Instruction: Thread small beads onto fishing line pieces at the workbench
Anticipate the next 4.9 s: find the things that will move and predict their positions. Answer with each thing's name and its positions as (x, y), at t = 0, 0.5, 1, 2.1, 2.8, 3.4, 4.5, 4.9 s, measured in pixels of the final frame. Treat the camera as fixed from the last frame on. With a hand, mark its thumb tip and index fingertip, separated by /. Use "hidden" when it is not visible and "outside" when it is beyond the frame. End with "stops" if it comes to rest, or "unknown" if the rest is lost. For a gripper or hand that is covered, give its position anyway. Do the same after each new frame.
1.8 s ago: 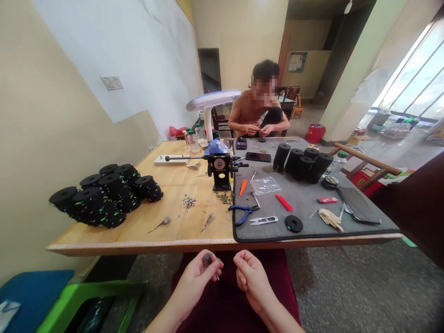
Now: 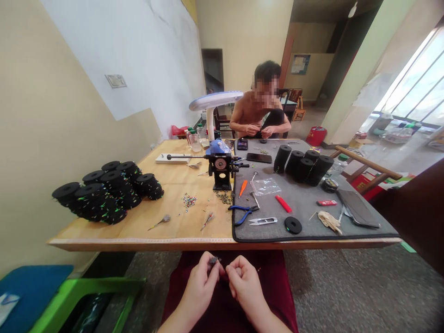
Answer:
gray-headed wire bead threader: (214, 262) (214, 262) (216, 263) (220, 268) (219, 270) (217, 266) (213, 261) (208, 257)
left hand: (222, 262)/(219, 270) (222, 262)/(220, 270) (223, 265)/(221, 272) (229, 267)/(226, 277) (230, 272)/(226, 276) (227, 269)/(225, 275) (222, 255)/(224, 256) (215, 248)/(217, 249)
right hand: (224, 264)/(231, 273) (224, 262)/(231, 272) (224, 260)/(230, 271) (230, 258)/(232, 266) (234, 257)/(236, 264) (231, 259)/(235, 265) (229, 275)/(232, 279) (230, 277)/(232, 279)

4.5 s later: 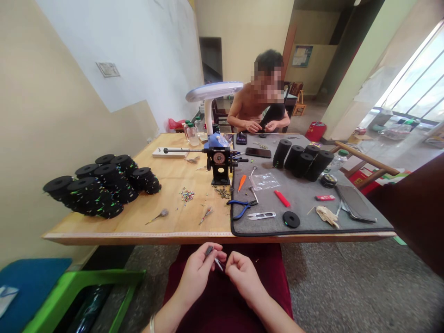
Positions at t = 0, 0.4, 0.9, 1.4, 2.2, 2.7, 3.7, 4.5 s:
left hand: (220, 249)/(222, 250) (213, 242)/(215, 242) (217, 260)/(218, 255) (221, 253)/(219, 262) (220, 257)/(220, 256) (221, 257)/(218, 263) (223, 259)/(219, 266) (226, 260)/(222, 269)
right hand: (227, 268)/(230, 271) (228, 270)/(230, 272) (229, 264)/(228, 268) (227, 256)/(223, 260) (224, 255)/(230, 261) (224, 255)/(230, 265) (221, 258)/(225, 267) (222, 253)/(225, 262)

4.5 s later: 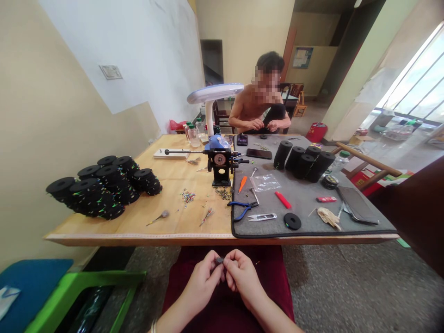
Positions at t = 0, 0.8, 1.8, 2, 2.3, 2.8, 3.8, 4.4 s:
right hand: (223, 255)/(226, 264) (231, 252)/(232, 259) (225, 260)/(229, 269) (226, 261)/(229, 269) (226, 259)/(230, 269) (226, 257)/(230, 268) (232, 254)/(234, 260) (231, 253)/(233, 259)

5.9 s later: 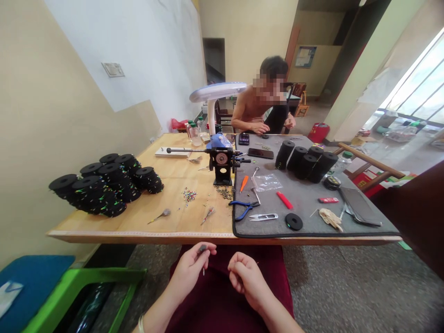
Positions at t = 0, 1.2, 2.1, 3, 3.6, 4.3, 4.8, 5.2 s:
gray-headed wire bead threader: (203, 253) (211, 257) (204, 245) (203, 206) (201, 207) stops
left hand: (211, 249)/(215, 247) (225, 257)/(222, 265) (211, 244)/(215, 243) (200, 211)/(203, 208) (226, 192)/(223, 191) (224, 233)/(223, 234) (221, 251)/(222, 251) (222, 252)/(223, 251)
right hand: (232, 267)/(230, 268) (222, 264)/(225, 269) (229, 250)/(232, 254) (237, 248)/(239, 254) (236, 249)/(240, 255) (231, 256)/(234, 264) (221, 263)/(224, 267) (222, 266)/(224, 269)

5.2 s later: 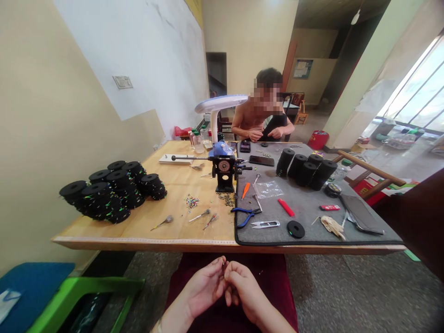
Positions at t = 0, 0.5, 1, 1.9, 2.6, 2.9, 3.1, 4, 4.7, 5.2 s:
left hand: (224, 260)/(225, 259) (225, 260)/(227, 261) (226, 259)/(226, 262) (226, 259)/(226, 262) (227, 259)/(229, 265) (228, 260)/(231, 266) (229, 262)/(226, 267) (218, 255)/(213, 257) (206, 248)/(200, 247) (229, 244)/(223, 250)
right hand: (225, 274)/(226, 277) (225, 275)/(226, 278) (226, 276)/(227, 278) (226, 276)/(227, 278) (225, 265)/(228, 275) (225, 262)/(227, 274) (226, 262)/(227, 272) (227, 268)/(226, 277) (251, 257)/(248, 264) (258, 253)/(252, 245)

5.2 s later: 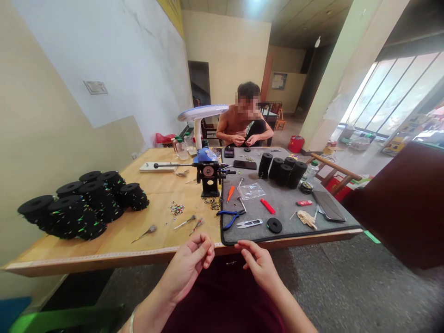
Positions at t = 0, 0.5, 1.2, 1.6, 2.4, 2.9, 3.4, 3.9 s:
gray-headed wire bead threader: (187, 220) (187, 220) (187, 220) (187, 215) (206, 276) (206, 278) (204, 276) (202, 275)
left hand: (213, 240)/(208, 248) (210, 257)/(208, 267) (185, 225)/(188, 222) (182, 217)/(189, 212) (210, 272)/(209, 276) (213, 273)/(211, 280) (212, 272)/(209, 278) (210, 269)/(208, 276)
right hand: (241, 249)/(236, 243) (208, 270)/(203, 269) (213, 260)/(219, 266) (218, 255)/(222, 262) (210, 264)/(215, 273) (208, 268)/(213, 275) stops

